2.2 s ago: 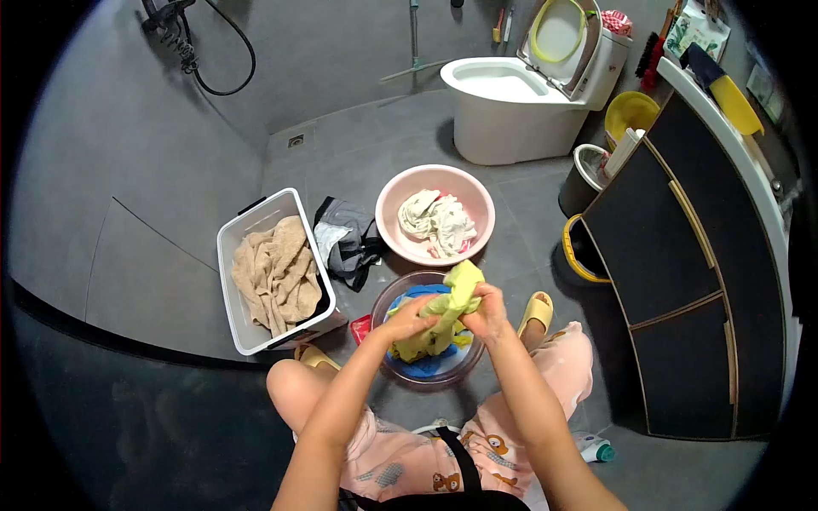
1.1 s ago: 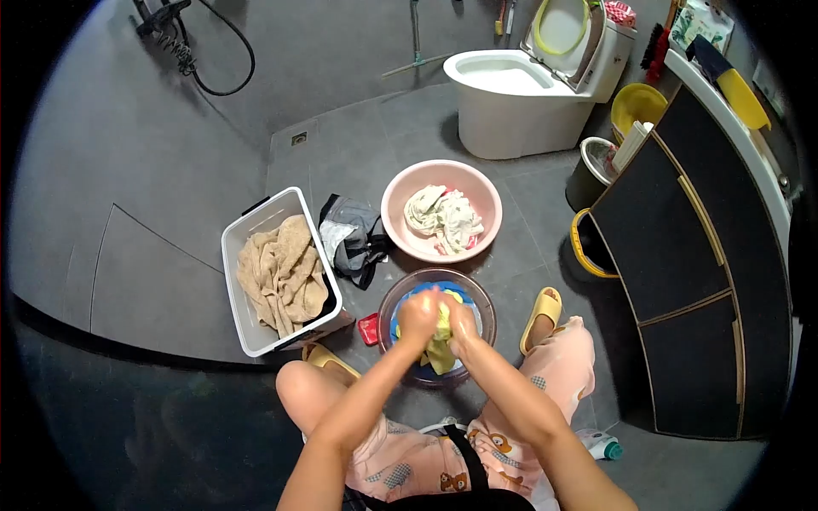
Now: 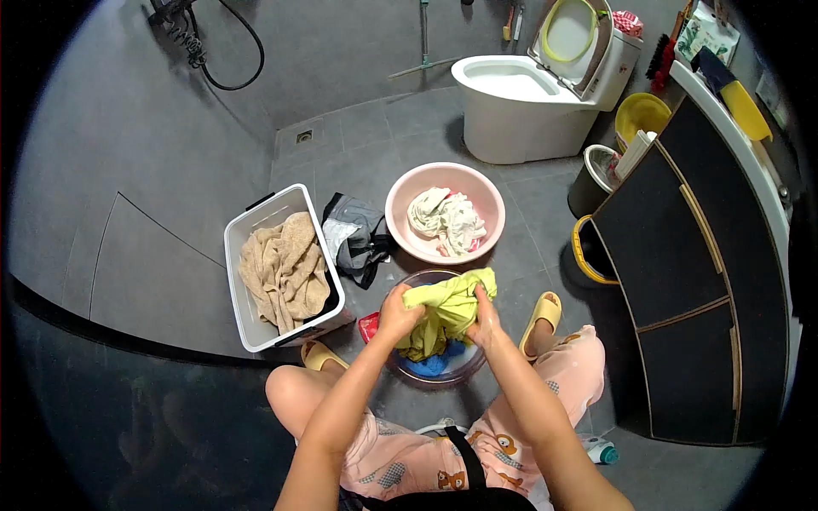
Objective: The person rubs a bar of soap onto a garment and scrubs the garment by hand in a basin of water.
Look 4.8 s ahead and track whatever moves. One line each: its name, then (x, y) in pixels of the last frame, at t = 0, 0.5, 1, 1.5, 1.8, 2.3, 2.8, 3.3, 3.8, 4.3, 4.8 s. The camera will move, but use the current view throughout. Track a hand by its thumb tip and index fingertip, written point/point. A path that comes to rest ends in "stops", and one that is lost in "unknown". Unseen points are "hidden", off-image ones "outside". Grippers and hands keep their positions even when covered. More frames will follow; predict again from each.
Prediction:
lime green garment: (444, 310) (448, 308) (448, 318) (443, 344) (443, 332) (444, 342) (440, 336) (455, 321) (429, 334) (446, 345) (461, 332)
left hand: (417, 306)/(413, 295) (456, 303)/(449, 310) (428, 312)/(415, 308) (434, 329)/(442, 313) (431, 291)/(427, 295) (465, 300)/(456, 312) (441, 282)/(437, 281) (442, 302)/(437, 294) (479, 317)/(467, 322) (460, 293)/(452, 302) (464, 315)/(459, 301)
right hand: (475, 284)/(454, 284) (450, 300)/(436, 303) (477, 298)/(470, 295) (451, 340)/(449, 308) (463, 313)/(460, 308) (452, 297)/(441, 304) (447, 321)/(446, 314) (474, 289)/(462, 297) (457, 293)/(445, 305) (461, 299)/(449, 311) (472, 308)/(466, 299)

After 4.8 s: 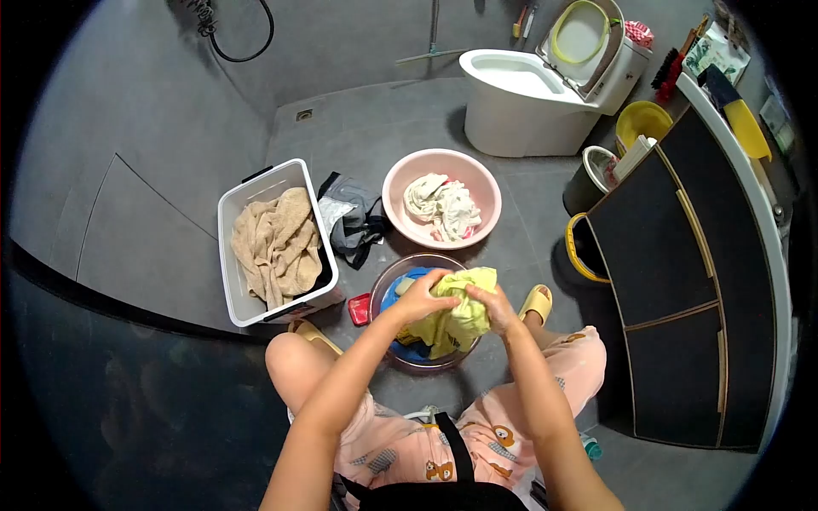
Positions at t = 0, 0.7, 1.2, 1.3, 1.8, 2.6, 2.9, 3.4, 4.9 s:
lime green garment: (455, 313) (435, 316) (450, 316) (461, 307) (448, 307) (442, 306) (440, 313) (449, 316) (449, 288)
pale bar of soap: (405, 286) (405, 286) (418, 278) (419, 284) (398, 295) (423, 288) (460, 298) (481, 284) hidden
left hand: (459, 296)/(455, 282) (434, 307)/(436, 309) (410, 284)/(413, 270) (410, 286)/(420, 272) (406, 298)/(391, 293) (435, 289)/(420, 284) (404, 282)/(411, 282) (421, 311)/(425, 306) (462, 293)/(450, 269)
right hand: (468, 289)/(461, 280) (435, 323)/(430, 316) (485, 308)/(465, 302) (497, 296)/(478, 287) (481, 305)/(470, 303) (460, 297)/(443, 295) (466, 290)/(452, 291) (494, 267)/(475, 268) (473, 260)/(447, 265)

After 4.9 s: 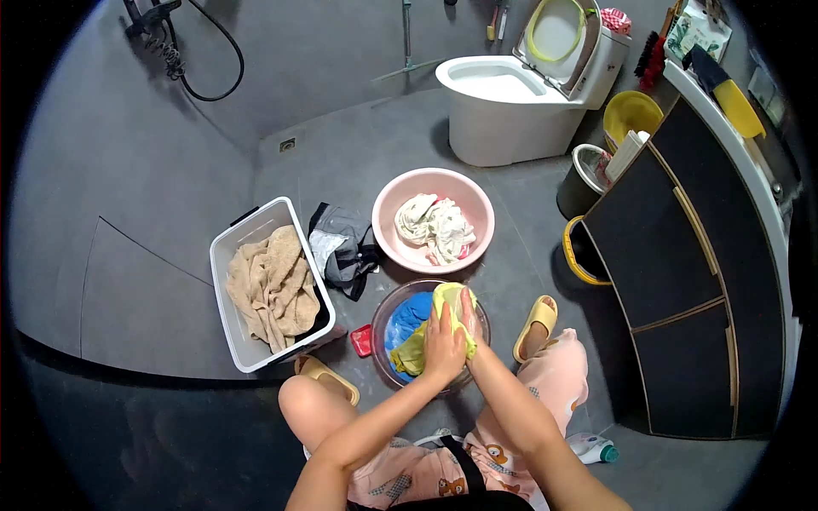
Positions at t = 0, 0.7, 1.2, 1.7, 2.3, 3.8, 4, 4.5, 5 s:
lime green garment: (446, 322) (442, 326) (441, 330) (433, 333) (443, 347) (440, 353) (438, 348) (430, 341) (432, 354)
pale bar of soap: hidden hidden (461, 323) (462, 329) (464, 336) hidden (417, 320) stops
left hand: (459, 327)/(445, 304) (447, 322)/(447, 306) (450, 327)/(448, 312) (467, 339)/(459, 316) (437, 317)/(429, 305) (451, 323)/(443, 334) (450, 327)/(443, 337) (419, 309)/(417, 298) (452, 329)/(449, 335)
right hand: (467, 290)/(442, 298) (470, 295)/(445, 299) (474, 297)/(449, 301) (469, 306)/(445, 307) (480, 308)/(457, 318) (435, 314)/(421, 321) (444, 318)/(423, 324) (458, 306)/(441, 310) (445, 315)/(432, 321)

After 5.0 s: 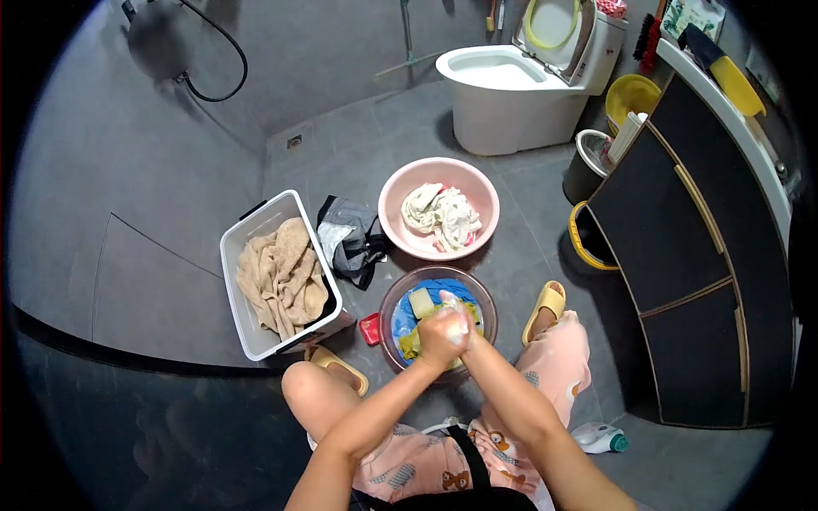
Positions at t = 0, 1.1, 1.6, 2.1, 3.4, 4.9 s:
left hand: (453, 309)/(450, 315) (448, 310)/(442, 321) (429, 305)/(432, 297) (417, 298)/(418, 293) (473, 329)/(459, 334) (466, 317)/(461, 323)
right hand: (447, 297)/(435, 302) (441, 300)/(431, 310) (436, 318)/(433, 317) (456, 296)/(441, 301) (458, 297)/(440, 301) (446, 292)/(440, 301)

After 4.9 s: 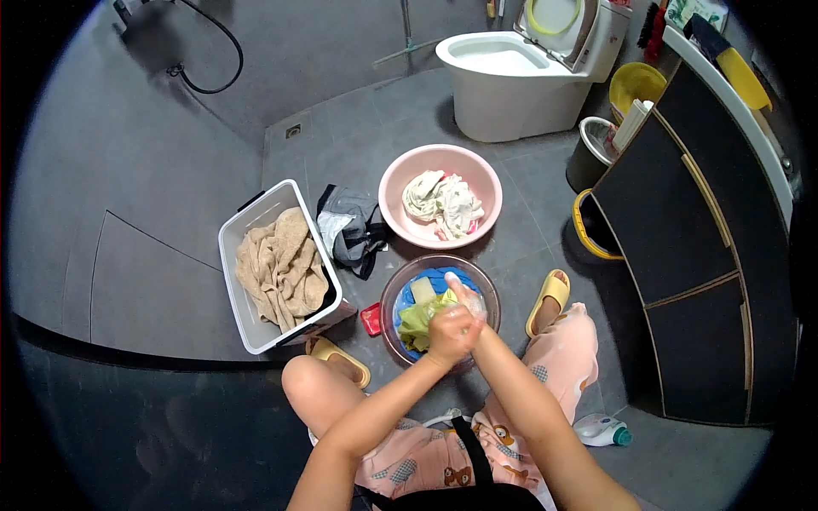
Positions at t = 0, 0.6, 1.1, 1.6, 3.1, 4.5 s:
left hand: (468, 309)/(463, 315) (401, 269)/(412, 292) (470, 320)/(460, 325) (437, 284)/(429, 297) (425, 280)/(420, 287) (428, 278)/(419, 288)
right hand: (447, 282)/(441, 291) (438, 300)/(428, 300) (450, 275)/(447, 289) (441, 291)/(432, 301) (448, 282)/(434, 288) (456, 278)/(442, 283)

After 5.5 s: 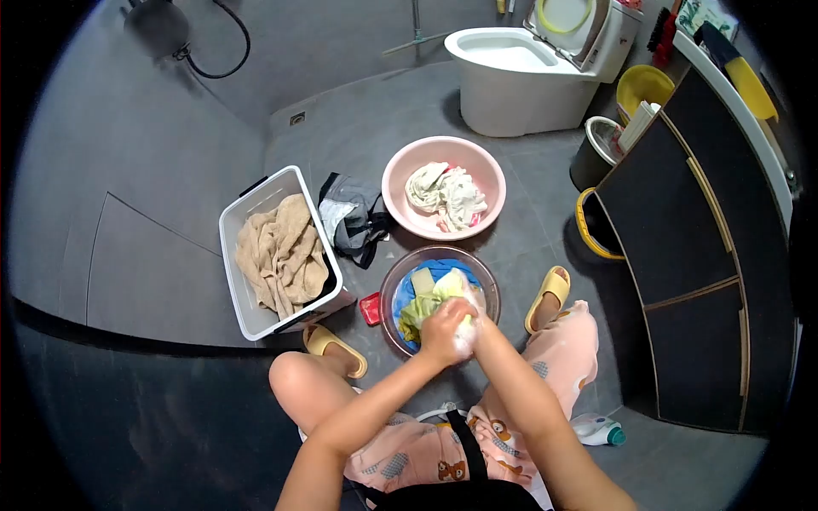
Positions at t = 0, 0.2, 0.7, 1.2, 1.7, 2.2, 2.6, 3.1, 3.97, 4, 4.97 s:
lime green garment: (433, 308) (440, 317) (440, 325) (425, 300) (448, 313) (427, 318) (417, 306) (429, 308) (435, 307) (437, 306) (427, 312)
left hand: (468, 317)/(466, 307) (449, 287)/(440, 290) (442, 311)/(429, 297) (389, 270)/(389, 249) (451, 276)/(445, 283) (447, 293)/(443, 275) (407, 267)/(398, 267) (473, 310)/(462, 301) (441, 317)/(436, 286) (441, 315)/(436, 290) (461, 302)/(458, 299)
right hand: (452, 276)/(436, 282) (444, 281)/(425, 285) (439, 288)/(441, 294) (456, 283)/(447, 277) (447, 280)/(436, 281) (453, 270)/(431, 277) (438, 312)/(443, 297) (463, 279)/(454, 288) (448, 285)/(441, 272) (450, 286)/(443, 271) (449, 275)/(442, 284)

